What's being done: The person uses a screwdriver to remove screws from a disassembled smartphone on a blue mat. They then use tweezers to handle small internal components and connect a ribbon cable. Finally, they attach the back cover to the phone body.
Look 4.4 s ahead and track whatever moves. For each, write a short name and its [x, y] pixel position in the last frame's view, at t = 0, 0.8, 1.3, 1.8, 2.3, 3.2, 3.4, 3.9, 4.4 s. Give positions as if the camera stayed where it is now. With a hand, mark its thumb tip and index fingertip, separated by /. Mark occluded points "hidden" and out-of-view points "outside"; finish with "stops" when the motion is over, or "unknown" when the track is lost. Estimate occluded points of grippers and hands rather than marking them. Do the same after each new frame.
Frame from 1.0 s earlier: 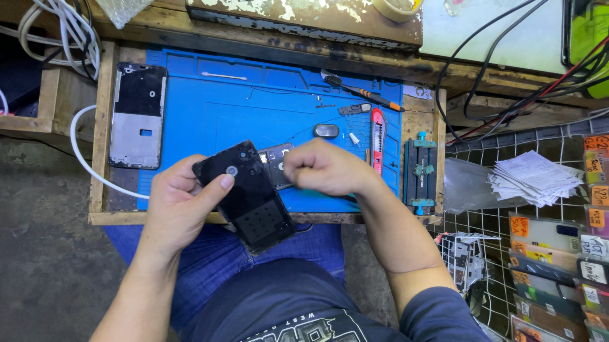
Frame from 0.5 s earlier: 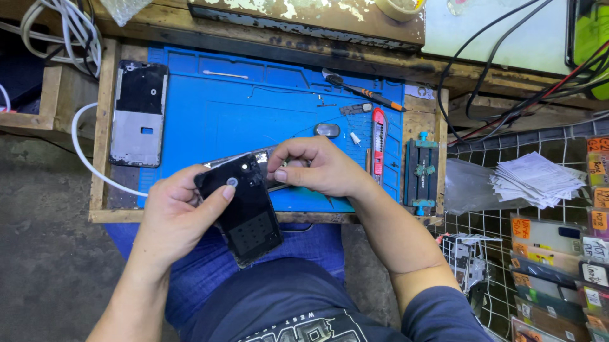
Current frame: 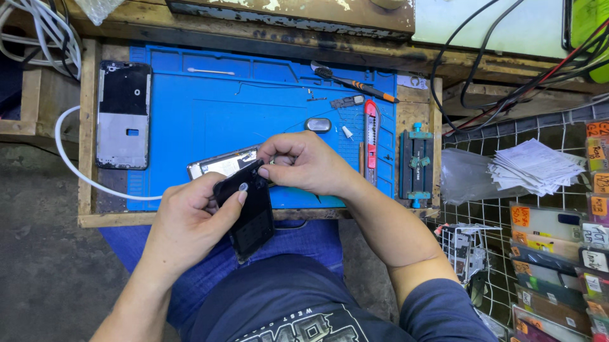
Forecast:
purple phone back cover with black inner side: [245, 210] [250, 206] [238, 178] [232, 174] [242, 173] [226, 177] [238, 173] [153, 151] [237, 174]
left hand: [241, 197]/[235, 197] [252, 202]/[247, 189] [245, 208]/[237, 174] [254, 199]/[238, 160] [262, 197]/[253, 160] [245, 203]/[230, 164] [260, 200]/[251, 161] [172, 182]/[152, 146] [262, 200]/[253, 163]
right hand: [263, 173]/[258, 167] [269, 164]/[262, 163] [286, 129]/[281, 132] [303, 111]/[307, 109] [306, 119]/[305, 114] [286, 122]/[289, 115] stops

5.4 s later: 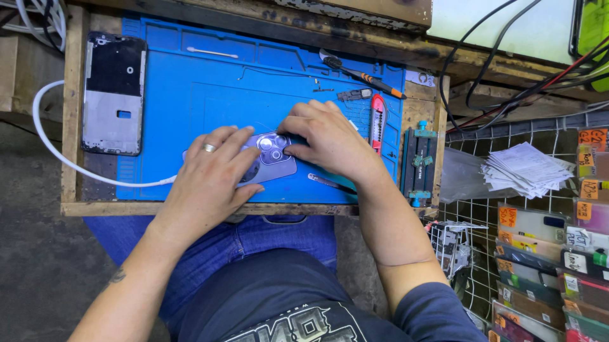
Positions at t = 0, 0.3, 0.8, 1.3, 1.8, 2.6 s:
purple phone back cover with black inner side: [241, 161] [238, 162] [251, 158] [259, 154] [259, 154] [246, 149]
left hand: [258, 192]/[256, 149] [207, 194]/[194, 156] [258, 184]/[249, 152] [260, 182]/[251, 149] [257, 182]/[246, 144] [257, 173]/[237, 134]
right hand: [288, 153]/[279, 133] [285, 154]/[279, 132] [290, 151]/[286, 132] [325, 91]/[324, 84] [319, 62]/[317, 49] outside

